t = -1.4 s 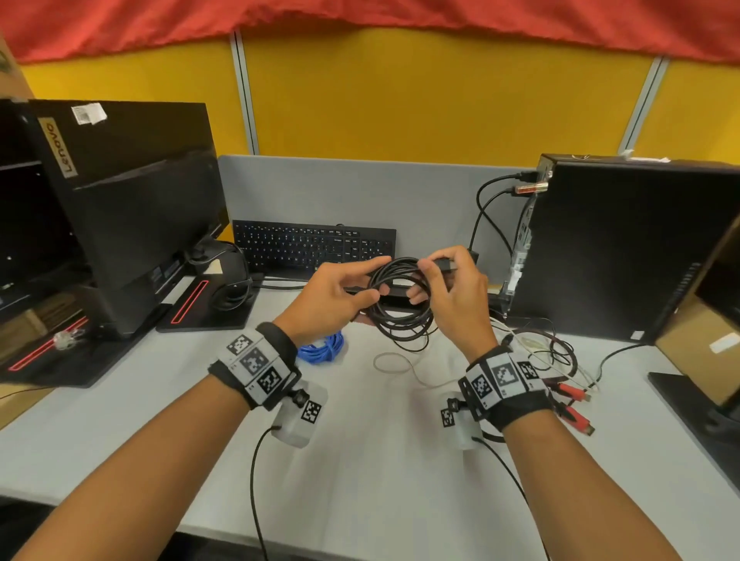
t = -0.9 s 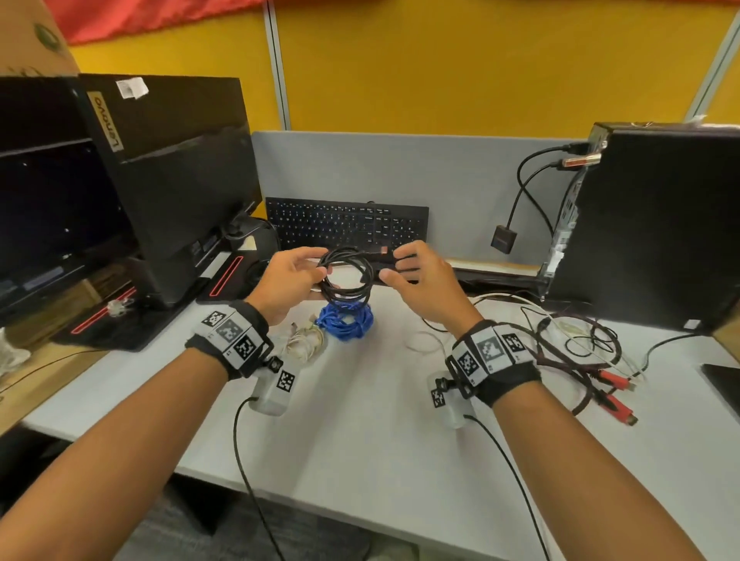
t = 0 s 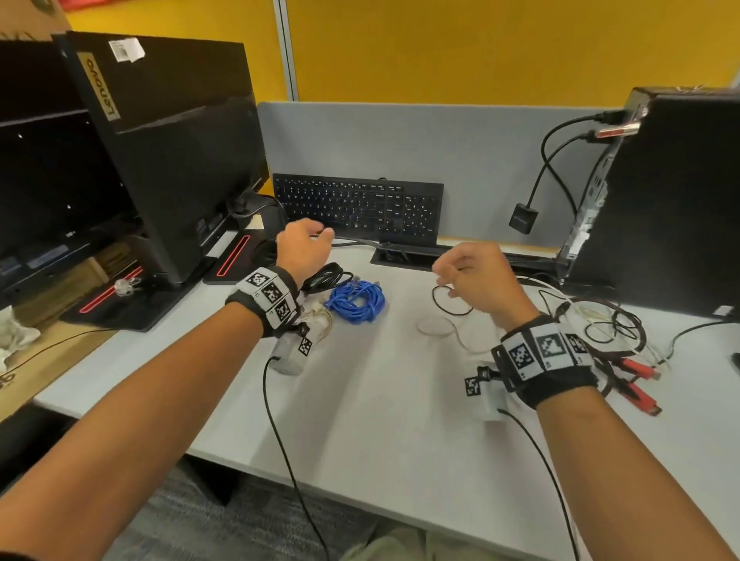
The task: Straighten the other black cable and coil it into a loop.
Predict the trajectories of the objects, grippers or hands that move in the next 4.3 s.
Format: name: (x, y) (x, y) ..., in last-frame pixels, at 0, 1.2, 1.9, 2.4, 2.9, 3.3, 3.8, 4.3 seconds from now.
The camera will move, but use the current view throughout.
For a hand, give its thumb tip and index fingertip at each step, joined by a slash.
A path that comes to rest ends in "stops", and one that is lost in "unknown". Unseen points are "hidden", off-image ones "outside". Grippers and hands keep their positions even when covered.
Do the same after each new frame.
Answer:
thin black cable: (446, 303) (472, 270) (448, 218) (479, 187) (484, 190) (476, 210) (474, 213) (482, 198)
left hand: (332, 231)/(329, 236) (465, 231)/(458, 254) (436, 193)/(449, 199) (461, 185)/(465, 217) (460, 194)/(467, 215) (453, 219)/(467, 237) (452, 203)/(454, 226) (463, 191)/(445, 211)
right hand: (441, 265)/(439, 271) (461, 239)/(464, 247) (450, 241)/(437, 238) (485, 192)/(477, 185) (482, 204)/(478, 222) (488, 208)/(476, 210) (477, 208)/(478, 232) (470, 216)/(472, 217)

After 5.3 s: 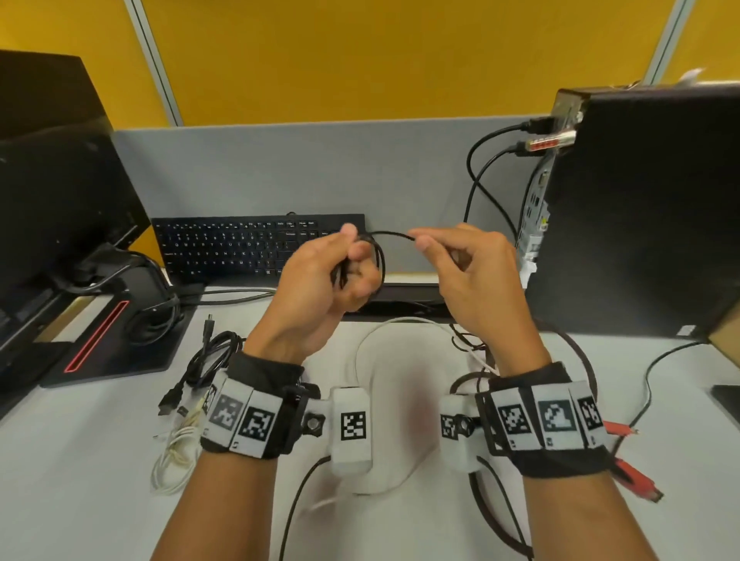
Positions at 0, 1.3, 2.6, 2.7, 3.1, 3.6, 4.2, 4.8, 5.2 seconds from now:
thin black cable: (378, 243) (371, 248) (352, 243) (355, 240) (368, 250) (388, 266) (382, 249) (391, 252) (401, 252)
left hand: (348, 224)/(355, 259) (333, 225)/(330, 255) (317, 233)/(273, 239) (330, 238)/(286, 242) (364, 239)/(332, 244) (330, 227)/(323, 264) (286, 235)/(275, 270) (271, 254)/(263, 281) (246, 221)/(242, 269)
right hand: (422, 237)/(410, 230) (403, 272)/(391, 273) (419, 255)/(414, 253) (411, 257)/(411, 243) (379, 269)/(385, 263) (473, 273)/(432, 258) (499, 236)/(503, 217) (572, 200)/(566, 180) (624, 192)/(601, 202)

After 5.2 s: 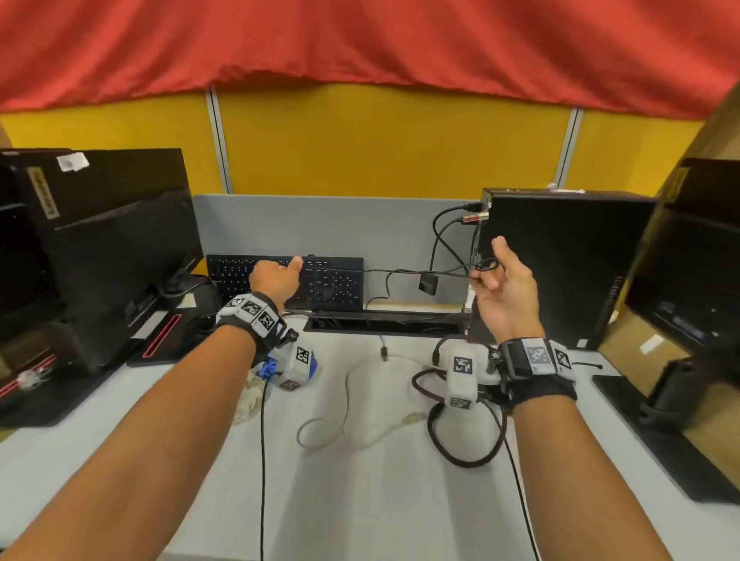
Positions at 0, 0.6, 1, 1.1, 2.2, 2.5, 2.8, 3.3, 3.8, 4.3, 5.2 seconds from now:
thin black cable: (387, 272) (389, 275) (398, 262) (400, 265) (400, 267) (395, 296) (390, 298) (322, 321) (388, 257) (376, 281) (387, 284)
left hand: (295, 254)/(290, 282) (337, 220)/(321, 240) (389, 217)/(363, 230) (393, 213)/(368, 227) (321, 280)/(306, 302) (330, 278)/(315, 297) (362, 239)/(354, 260) (299, 232)/(304, 246) (335, 194)/(338, 200) (258, 232)/(266, 228) (364, 270)/(357, 277)
right hand: (490, 242)/(485, 248) (461, 287)/(466, 285) (410, 278)/(423, 266) (376, 302)/(396, 286) (482, 240)/(470, 242) (451, 282)/(444, 289) (401, 274)/(399, 316) (397, 324)/(395, 333) (377, 316)/(383, 319) (437, 313)/(437, 308) (425, 286)/(416, 287)

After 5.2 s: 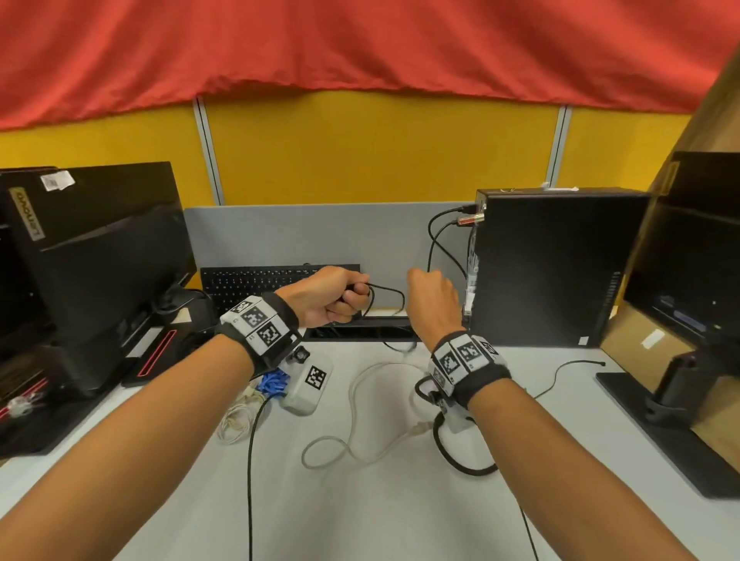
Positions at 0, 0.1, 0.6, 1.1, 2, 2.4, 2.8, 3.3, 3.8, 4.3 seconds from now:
thin black cable: (385, 291) (383, 285) (347, 276) (374, 300) (372, 320) (368, 302) (371, 315) (368, 313) (367, 324) (367, 307)
left hand: (362, 278)/(355, 286) (358, 271)/(351, 280) (340, 247)/(347, 263) (372, 274)/(369, 299) (369, 308)/(352, 332) (366, 271)/(346, 293) (377, 287)/(385, 304) (353, 289)/(353, 304) (362, 292)/(354, 317) (348, 285)/(332, 300)
right hand: (424, 291)/(414, 292) (411, 280)/(402, 281) (375, 310)/(367, 305) (373, 282)/(381, 303) (376, 311)/(392, 322) (395, 302)/(406, 316) (388, 321)/(372, 297) (377, 306)/(368, 304) (374, 311)/(359, 296) (403, 311)/(393, 307)

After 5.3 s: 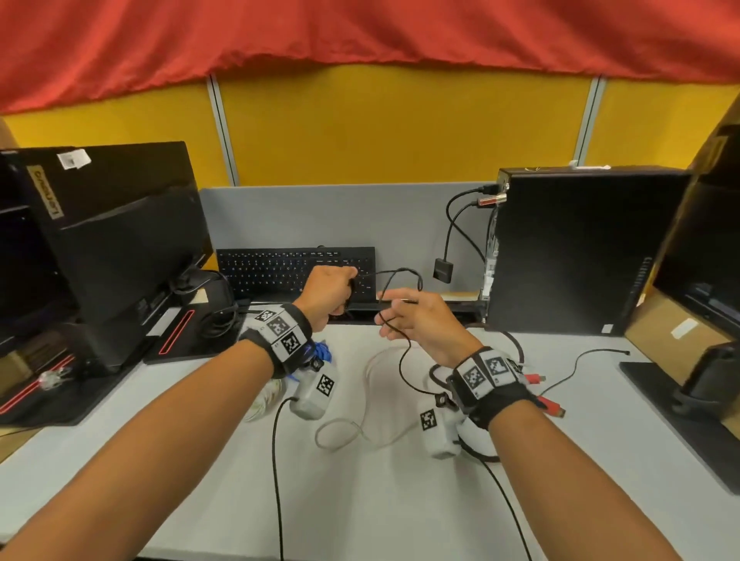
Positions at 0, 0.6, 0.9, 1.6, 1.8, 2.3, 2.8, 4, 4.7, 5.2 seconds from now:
thin black cable: (387, 289) (384, 285) (377, 274) (367, 303) (377, 316) (371, 311) (386, 281) (374, 336) (381, 324) (359, 313)
left hand: (351, 272)/(346, 282) (288, 276)/(291, 283) (356, 254)/(351, 270) (375, 247)/(388, 263) (383, 286)/(387, 309) (367, 253)/(380, 274) (367, 279)/(347, 300) (375, 308)/(364, 324) (371, 294)/(375, 318) (342, 286)/(344, 311)
right hand: (393, 302)/(380, 299) (467, 287)/(469, 295) (373, 285)/(374, 251) (375, 324)/(372, 334) (381, 289)/(385, 289) (381, 328)/(372, 327) (431, 269)/(425, 269) (417, 300)/(404, 281) (381, 304)/(374, 305) (416, 331)/(426, 346)

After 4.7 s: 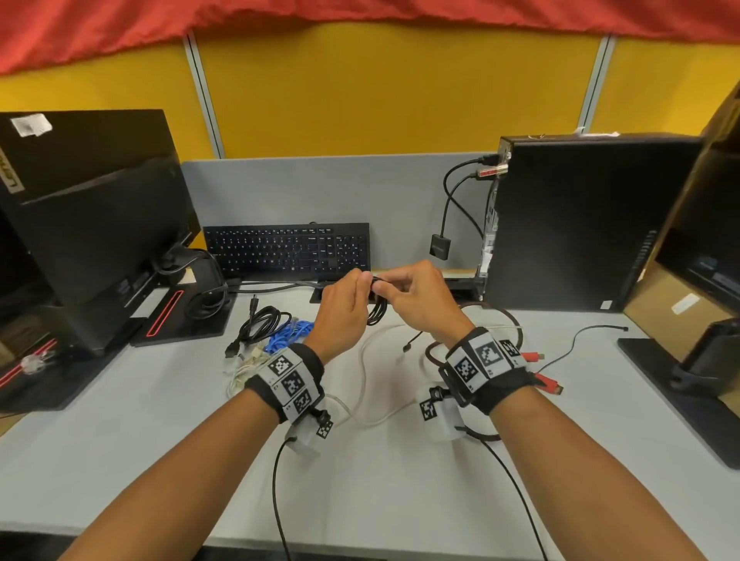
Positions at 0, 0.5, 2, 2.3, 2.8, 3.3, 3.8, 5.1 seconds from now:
thin black cable: (376, 303) (353, 292) (372, 298) (368, 309) (358, 314) (334, 287) (360, 289) (374, 289)
left hand: (365, 272)/(369, 297) (334, 264)/(336, 290) (354, 279)/(362, 302) (350, 280)/(362, 301) (340, 289)/(347, 313) (310, 276)/(324, 288) (334, 264)/(345, 287) (356, 266)/(375, 285)
right hand: (375, 283)/(368, 283) (412, 310)/(422, 325) (368, 306)/(387, 267) (366, 303)/(358, 295) (404, 255)/(400, 260) (443, 259)/(430, 261) (395, 323)/(383, 329) (382, 291)/(375, 283)

